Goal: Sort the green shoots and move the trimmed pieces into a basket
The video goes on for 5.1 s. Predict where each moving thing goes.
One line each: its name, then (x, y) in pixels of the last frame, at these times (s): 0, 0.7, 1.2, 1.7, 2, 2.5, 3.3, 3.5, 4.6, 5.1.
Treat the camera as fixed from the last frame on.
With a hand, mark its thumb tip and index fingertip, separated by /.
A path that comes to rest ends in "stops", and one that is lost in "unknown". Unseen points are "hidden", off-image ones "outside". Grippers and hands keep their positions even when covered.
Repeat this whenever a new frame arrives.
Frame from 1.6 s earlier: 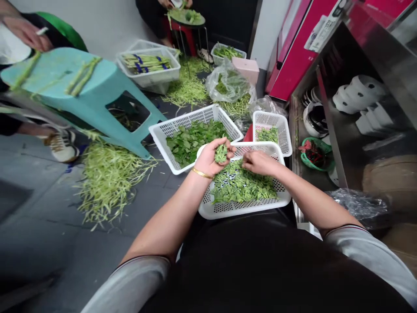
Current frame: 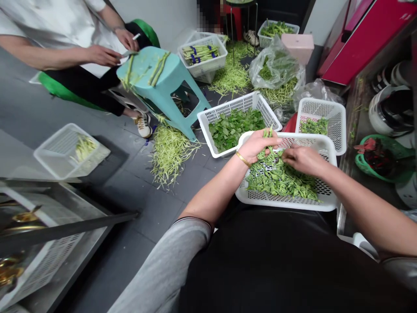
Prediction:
bunch of trimmed green shoots: (267, 136) (274, 140) (273, 140) (264, 144) (267, 143) (273, 139) (271, 141) (270, 137) hidden hidden
large white perforated basket of shoots: (286, 172) (286, 172) (286, 172) (286, 172) (286, 172) (286, 172) (286, 172) (286, 172) (284, 177) (294, 178)
left hand: (290, 138)/(275, 139) (296, 150)/(281, 145) (300, 149)/(282, 145) (280, 131)/(271, 132) (292, 132)/(274, 138) (300, 141)/(281, 144) (296, 136)/(279, 139) (296, 132)/(278, 136) (275, 146)/(273, 144) (296, 135)/(284, 144)
right hand: (285, 159)/(285, 162) (285, 163)/(284, 165) (282, 157)/(287, 156) (274, 167)/(274, 170) (280, 171)/(280, 173) (280, 151)/(286, 159) (281, 148)/(284, 150) (275, 181)/(276, 180) (294, 177)/(297, 172) (300, 163)/(294, 155)

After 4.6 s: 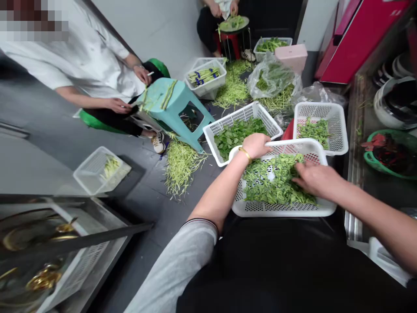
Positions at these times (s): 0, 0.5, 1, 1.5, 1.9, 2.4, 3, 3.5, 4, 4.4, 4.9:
bunch of trimmed green shoots: hidden hidden hidden (282, 163) (262, 160) (273, 160) (254, 149) (268, 161) (276, 161) (259, 147) (262, 159)
left hand: (270, 151)/(269, 149) (287, 139)/(276, 148) (275, 175)/(276, 173) (289, 144)/(289, 159) (273, 144)/(275, 151) (287, 169)/(282, 168) (260, 131)/(257, 147) (281, 148)/(272, 153) (296, 167)/(284, 164) (266, 128)/(265, 142) (277, 148)/(272, 150)
right hand: (292, 180)/(295, 174) (294, 165)/(289, 158) (292, 171)/(294, 171) (286, 154)/(292, 160) (280, 170)/(283, 173) (287, 161)/(291, 168) (291, 174)/(289, 173) (280, 163)/(282, 163) (286, 162)/(296, 167) (283, 163)/(284, 165) (277, 166)/(284, 168)

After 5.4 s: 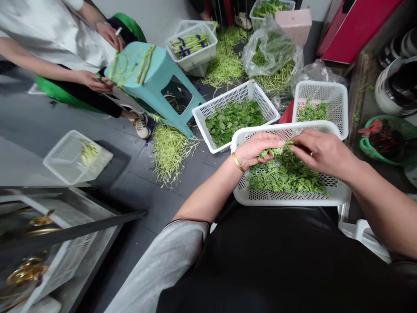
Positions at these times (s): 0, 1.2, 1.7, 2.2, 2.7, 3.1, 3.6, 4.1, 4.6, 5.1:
bunch of trimmed green shoots: (268, 153) (263, 139) (261, 140) (259, 134) (278, 142) (262, 144) (262, 143) (265, 146) (261, 143) (262, 143)
left hand: (300, 142)/(280, 148) (281, 119)/(276, 133) (280, 118)/(279, 125) (273, 111)/(266, 127) (301, 147)/(285, 145) (283, 128)/(276, 136) (284, 129)/(273, 134) (289, 131)/(275, 140) (281, 127)/(276, 130) (285, 120)/(268, 131)
right hand: (289, 147)/(290, 150) (278, 137)/(282, 144) (281, 149)/(281, 147) (268, 152)/(271, 146) (284, 144)/(290, 140) (284, 157)/(283, 160) (277, 159)/(280, 156) (277, 163)/(277, 156) (306, 178)/(302, 165) (301, 152)/(299, 152)

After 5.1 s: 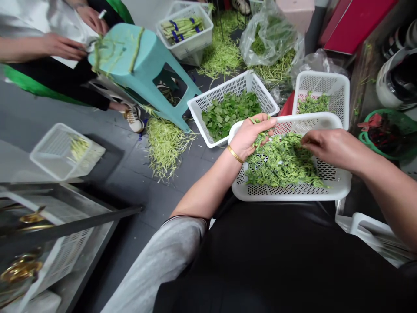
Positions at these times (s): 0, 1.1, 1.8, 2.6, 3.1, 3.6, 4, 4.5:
bunch of trimmed green shoots: (261, 136) (273, 134) (262, 136) (265, 128) (265, 124) (271, 130) (268, 129) (273, 131)
left hand: (287, 112)/(268, 125) (300, 140)/(282, 143) (285, 116)/(269, 127) (287, 130)/(278, 133) (292, 117)/(276, 125) (299, 139)/(286, 135) (295, 133)/(283, 135) (300, 139)/(286, 136)
right hand: (302, 146)/(300, 147) (286, 153)/(284, 154) (273, 156)/(281, 158) (272, 162)/(271, 163) (300, 130)/(307, 137) (282, 154)/(289, 155) (302, 172)/(301, 172) (286, 145)/(288, 142)

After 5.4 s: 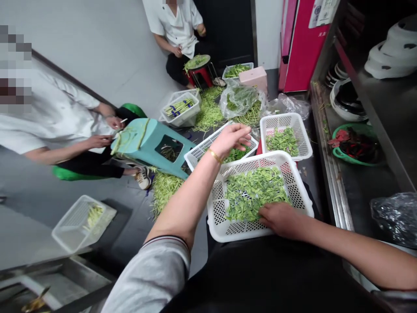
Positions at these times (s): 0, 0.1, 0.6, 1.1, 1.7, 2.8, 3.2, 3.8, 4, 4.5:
bunch of trimmed green shoots: hidden hidden hidden hidden (224, 171) (245, 174) (231, 169) (239, 174) (230, 177) (238, 178)
left hand: (254, 128)/(251, 132) (245, 150)/(242, 153) (247, 162)/(247, 165) (229, 148)/(234, 150) (232, 161)/(228, 164) (250, 164)/(254, 162) (235, 157)/(236, 160) (262, 174)/(248, 178) (245, 163)/(237, 171) (242, 151)/(249, 170)
right hand: (261, 217)/(264, 220) (263, 222)/(268, 227) (262, 189)/(262, 179) (259, 186)/(261, 186) (259, 177)/(266, 179) (247, 167)/(256, 168) (262, 182)/(269, 182) (253, 173)/(264, 177) (270, 187)/(270, 176) (250, 172)/(261, 172)

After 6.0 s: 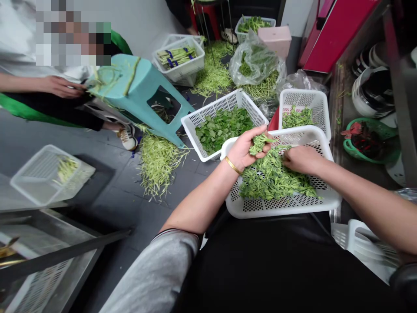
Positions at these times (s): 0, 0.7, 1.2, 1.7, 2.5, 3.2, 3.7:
bunch of trimmed green shoots: (259, 144) (263, 150) (262, 151) (268, 152) (268, 155) (275, 140) hidden
left hand: (276, 122)/(266, 134) (275, 139)/(265, 139) (281, 131)/(272, 139) (292, 136)/(279, 142) (293, 153)/(280, 154) (302, 134)/(286, 136) (329, 83)/(312, 81)
right hand: (286, 159)/(291, 163) (291, 160)/(291, 163) (275, 159)/(281, 163) (277, 147)/(290, 153) (285, 147)/(284, 149) (275, 198)/(280, 200) (275, 197)/(277, 201)

